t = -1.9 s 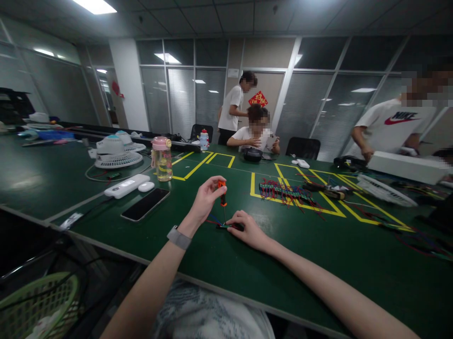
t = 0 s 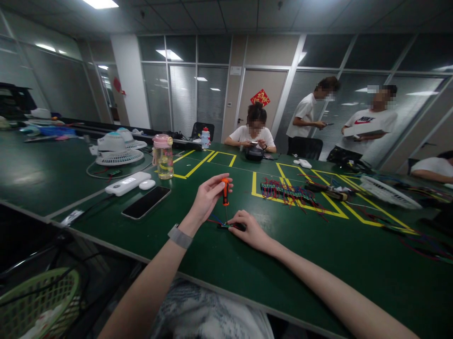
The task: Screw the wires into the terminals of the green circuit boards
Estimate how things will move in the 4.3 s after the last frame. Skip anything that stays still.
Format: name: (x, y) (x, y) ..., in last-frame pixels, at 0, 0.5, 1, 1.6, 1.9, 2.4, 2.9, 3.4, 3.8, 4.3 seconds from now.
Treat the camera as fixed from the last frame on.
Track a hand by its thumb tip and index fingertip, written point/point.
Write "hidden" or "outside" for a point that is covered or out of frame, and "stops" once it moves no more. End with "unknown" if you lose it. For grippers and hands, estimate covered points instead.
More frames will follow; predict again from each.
left hand: (226, 185)/(228, 175) (226, 184)/(230, 174) (226, 184)/(230, 176) (231, 187)/(235, 180) (231, 187)/(232, 179) (226, 184)/(232, 175) (229, 186)/(232, 177) (226, 184)/(230, 175) (227, 185)/(230, 177) (232, 182)/(238, 178)

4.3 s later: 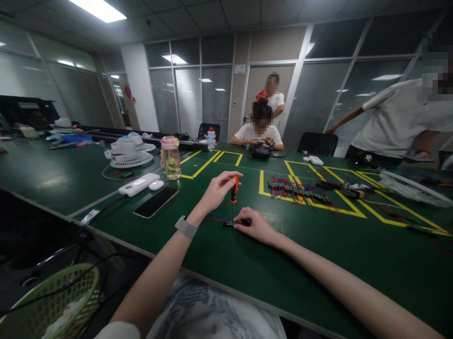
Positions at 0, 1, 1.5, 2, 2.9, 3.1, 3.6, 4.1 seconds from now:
orange and black screwdriver: (234, 193) (222, 185) stops
small green circuit board with wires: (229, 223) (218, 215) stops
left hand: (237, 180)/(243, 176) (223, 174)/(228, 167) stops
right hand: (235, 226)/(232, 224) (223, 217)/(222, 214) stops

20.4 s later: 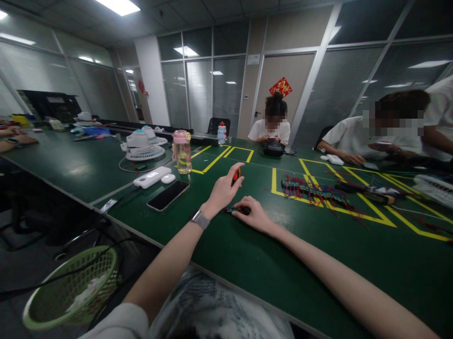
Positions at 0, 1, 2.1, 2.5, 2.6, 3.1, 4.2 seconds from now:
left hand: (243, 179)/(244, 164) (243, 178)/(242, 166) (239, 180)/(239, 167) (239, 180)/(240, 167) (240, 180)/(240, 167) (239, 180)/(239, 167) (234, 179)/(232, 166)
right hand: (235, 211)/(235, 210) (158, 285)/(141, 272) (139, 320)/(147, 305) (135, 322)/(141, 314) (132, 325)/(143, 313) (135, 327)/(143, 318) (149, 318)/(140, 319)

